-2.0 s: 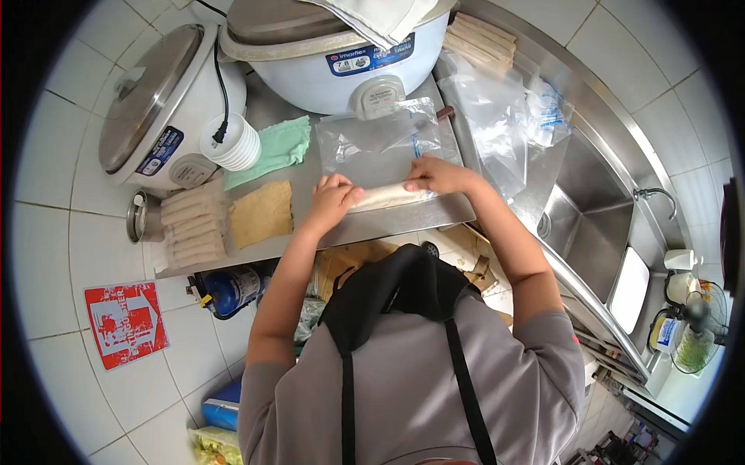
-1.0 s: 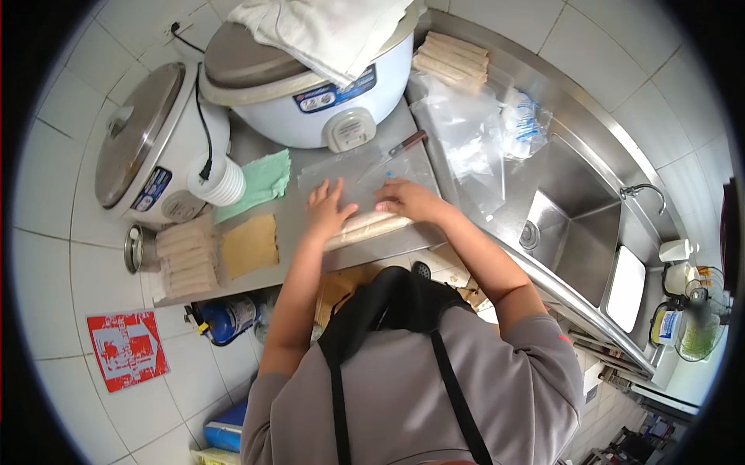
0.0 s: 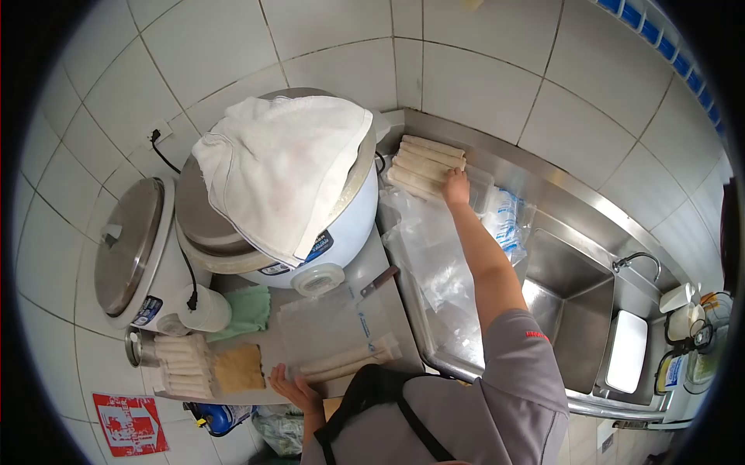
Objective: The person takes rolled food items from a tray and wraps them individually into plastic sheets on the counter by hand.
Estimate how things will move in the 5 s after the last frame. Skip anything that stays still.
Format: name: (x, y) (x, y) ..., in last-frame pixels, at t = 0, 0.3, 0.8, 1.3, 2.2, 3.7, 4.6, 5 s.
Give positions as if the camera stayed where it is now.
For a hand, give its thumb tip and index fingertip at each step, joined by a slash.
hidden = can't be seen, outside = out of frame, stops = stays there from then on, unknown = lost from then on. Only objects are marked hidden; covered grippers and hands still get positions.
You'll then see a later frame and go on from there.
left hand: (297, 376)/(283, 366) (296, 375)/(285, 366) (301, 363)/(289, 351) (342, 359)/(339, 345) (327, 372)/(325, 361) (346, 384)/(343, 381) (332, 400)/(333, 400) (319, 411)/(329, 406)
right hand: (446, 182)/(447, 173) (444, 185)/(448, 175) (460, 236)/(472, 221) (525, 357)/(538, 353) (526, 363)/(529, 360) (426, 183)/(427, 182) (316, 279)/(336, 285) (349, 289)/(354, 276)

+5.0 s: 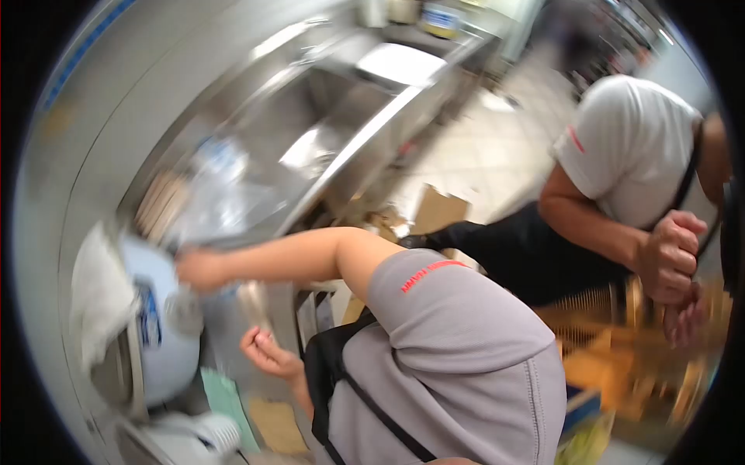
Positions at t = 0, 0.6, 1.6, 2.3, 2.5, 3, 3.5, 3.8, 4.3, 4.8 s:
thin pale strip: hidden hidden (488, 241) hidden hidden hidden (443, 245) hidden hidden hidden
left hand: (255, 338)/(257, 329) (399, 195)/(403, 202) (416, 185)/(417, 192) (350, 238)/(355, 242) (341, 259)/(346, 262) (313, 265)/(319, 266) (298, 249)/(305, 252) (298, 240)/(304, 243) (278, 258)/(286, 260) (282, 254)/(290, 257)
right hand: (196, 290)/(187, 282) (627, 268)/(629, 264) (498, 250)/(499, 261) (416, 222)/(426, 226) (408, 240)/(417, 240) (410, 241)/(416, 242) (447, 254)/(454, 255) (430, 246)/(436, 247) (429, 250)/(434, 250) (432, 243)/(431, 225)

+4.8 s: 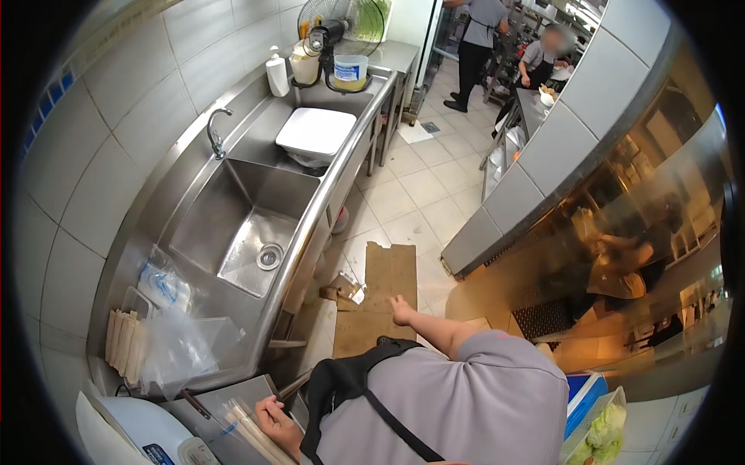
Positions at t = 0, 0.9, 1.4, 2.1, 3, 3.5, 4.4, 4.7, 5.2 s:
left hand: (267, 402)/(275, 401) (268, 398)/(250, 390) (296, 424)/(296, 422) outside outside outside outside stops
right hand: (394, 315)/(388, 297) (400, 327)/(398, 322) (416, 330)/(416, 334) (181, 332)/(184, 333) (133, 346)/(125, 338) (129, 340)/(122, 336) (128, 375)/(119, 371) (121, 372)/(117, 372) (95, 343)/(88, 337)

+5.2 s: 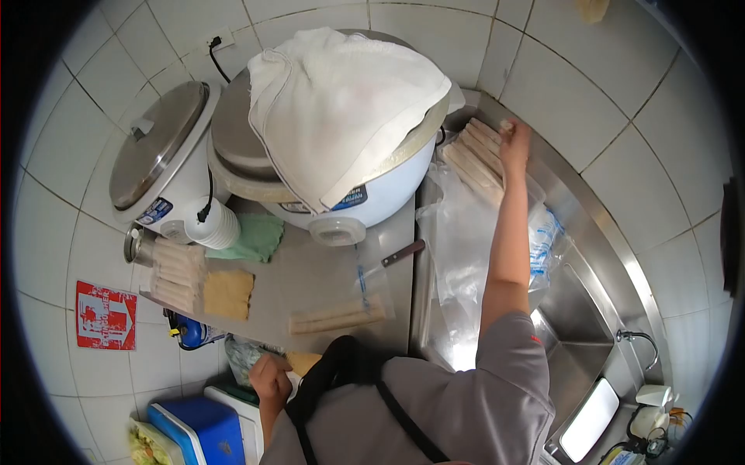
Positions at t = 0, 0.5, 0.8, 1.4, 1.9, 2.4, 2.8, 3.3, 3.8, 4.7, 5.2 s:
clear plastic sheet with blue print: (333, 294) (333, 294) (333, 294) (333, 294) (333, 294) (331, 285) (334, 288) (331, 312) (330, 319) (320, 324) (338, 296)
pale spring roll: (495, 137) (456, 214) (360, 272) (325, 286) (336, 299) (328, 299) (328, 299) hidden hidden (310, 317) (337, 291)
knife with brown handle: (392, 258) (392, 258) (392, 258) (392, 258) (393, 259) (402, 246) (408, 251) stops
left hand: (279, 364)/(285, 370) (367, 303)/(367, 270) (328, 302)/(347, 287) (295, 291)/(304, 291) (315, 318)/(314, 292) (306, 283)/(306, 264) (303, 269)/(296, 256) (306, 333)/(307, 326) (306, 328)/(303, 327) (307, 350)/(305, 347) (300, 286)/(298, 287)
right hand: (502, 130)/(510, 120) (456, 169)/(475, 144) (394, 220)/(406, 212) (358, 282)/(358, 272) (397, 265)/(390, 252) (403, 254)/(407, 242) (368, 276)/(370, 267) (324, 315)/(300, 299) (348, 328)/(312, 297) (335, 335)/(326, 308) (352, 281)/(358, 274)

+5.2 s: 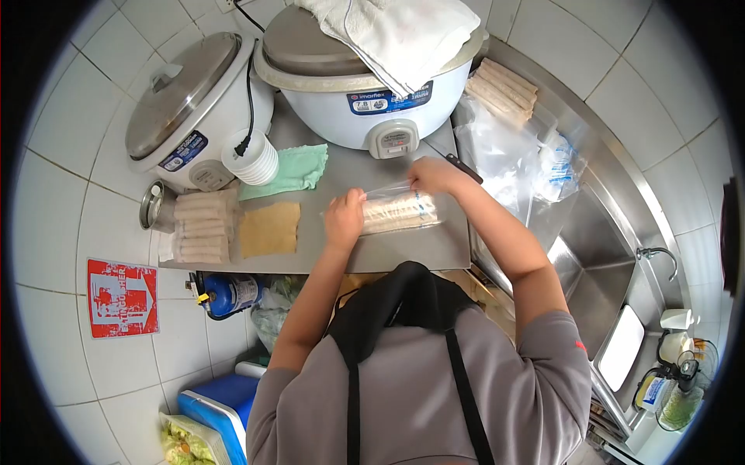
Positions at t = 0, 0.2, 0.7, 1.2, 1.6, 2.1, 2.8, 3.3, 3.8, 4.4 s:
clear plastic sheet with blue print: (393, 210) (394, 205) (389, 209) (381, 210) (368, 216) (234, 233) (201, 240) (202, 229) stops
pale spring roll: (397, 224) (396, 218) (388, 221) (373, 220) hidden hidden hidden hidden hidden hidden
pale spring roll: (396, 214) (395, 208) (388, 210) (373, 209) hidden hidden hidden hidden hidden hidden
pale spring roll: (393, 203) (393, 198) (387, 200) (375, 201) hidden hidden hidden hidden hidden hidden
plain clear plastic sheet: hidden hidden hidden hidden hidden hidden hidden hidden (506, 165) (497, 151)
left hand: (362, 196)/(358, 198) (364, 196)/(362, 197) (368, 200)/(367, 199) (360, 207)/(362, 202) (350, 220)/(351, 211) (248, 293)/(248, 289) (237, 319)/(237, 317) (249, 261)/(245, 256) (285, 220)/(270, 212) (409, 205)/(410, 190)
right hand: (410, 190)/(414, 184) (420, 183)/(416, 179) (402, 221)/(403, 188) (384, 231)/(387, 193) (373, 236)/(363, 199) (241, 247)/(238, 218) (183, 244)/(177, 223) (278, 242)/(269, 237) (477, 171)/(481, 164) (506, 149)/(504, 149)

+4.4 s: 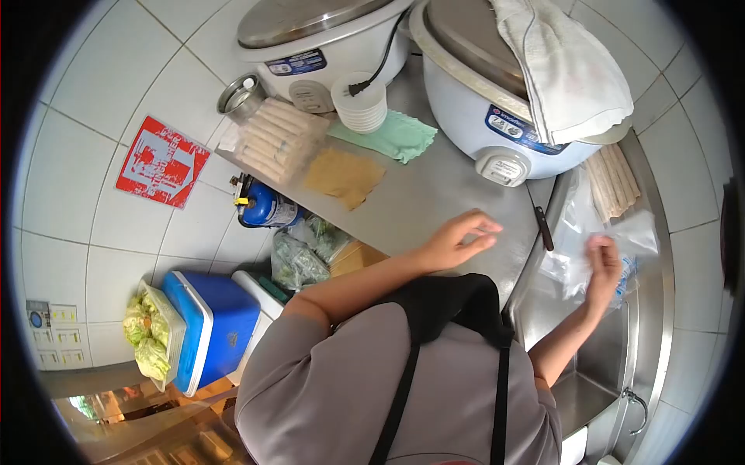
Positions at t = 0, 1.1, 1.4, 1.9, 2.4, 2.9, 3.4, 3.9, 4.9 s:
plain clear plastic sheet: (584, 238) (547, 258) (554, 320) (557, 330) (550, 271) (482, 223) (465, 212) (475, 218) (487, 220)
left hand: (490, 241)/(497, 227) (499, 225)/(515, 193) (544, 250)/(552, 255) (567, 286)/(567, 280) (542, 215)/(545, 204) (478, 165)/(478, 163) (459, 210)/(458, 181) unknown
right hand: (593, 243)/(592, 242) (565, 315)/(580, 269) (567, 379)/(591, 352) (567, 389)/(600, 387) (493, 285)/(508, 281) (471, 233)/(501, 217) (476, 229)/(496, 208) (492, 263)/(494, 259) (621, 243)/(617, 238)

